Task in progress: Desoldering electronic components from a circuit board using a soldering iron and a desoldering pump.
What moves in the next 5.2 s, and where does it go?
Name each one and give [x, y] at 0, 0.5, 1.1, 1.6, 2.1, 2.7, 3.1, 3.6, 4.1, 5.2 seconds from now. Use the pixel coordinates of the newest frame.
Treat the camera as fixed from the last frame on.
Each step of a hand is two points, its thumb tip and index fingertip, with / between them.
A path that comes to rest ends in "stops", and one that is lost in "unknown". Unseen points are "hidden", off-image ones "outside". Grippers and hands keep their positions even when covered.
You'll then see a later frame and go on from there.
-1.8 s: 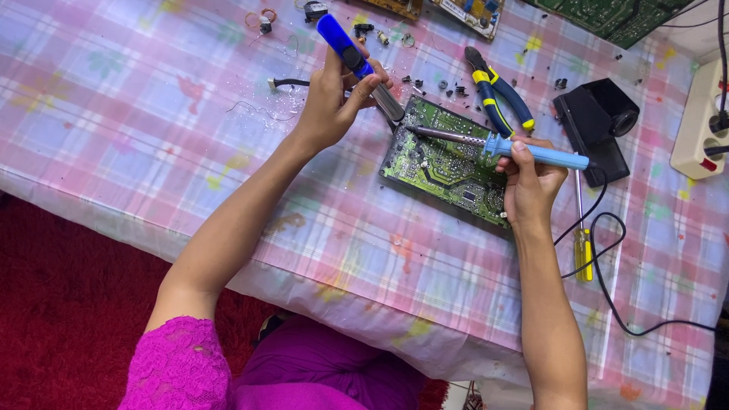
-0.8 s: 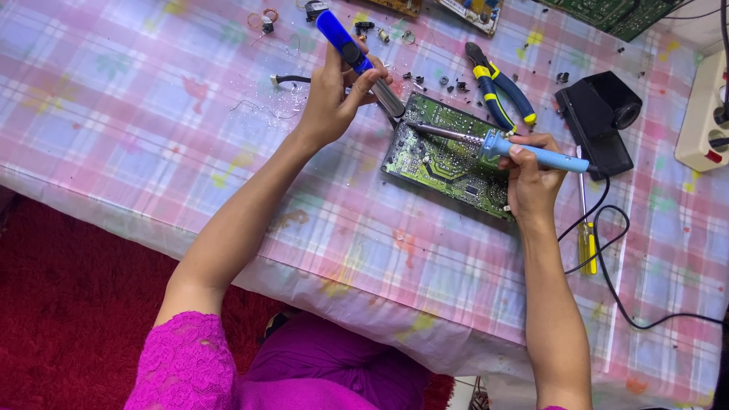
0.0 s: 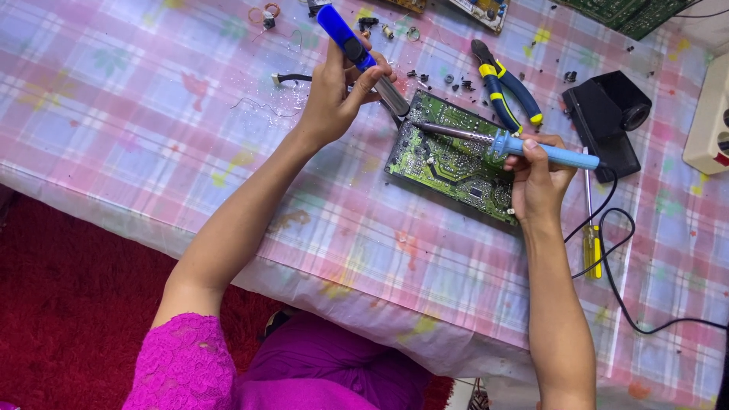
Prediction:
blue and silver desoldering pump: [364, 61] [364, 61] [364, 61] [371, 70] [377, 77] [401, 91] [382, 82] [380, 73] [377, 71] [372, 66]
left hand: [379, 70]/[370, 46] [380, 70]/[369, 46] [381, 70]/[371, 46] [386, 78]/[377, 58] [395, 88]/[386, 64] [416, 108]/[410, 85] [401, 95]/[396, 71] [398, 86]/[393, 62] [393, 83]/[388, 57] [387, 74]/[379, 50]

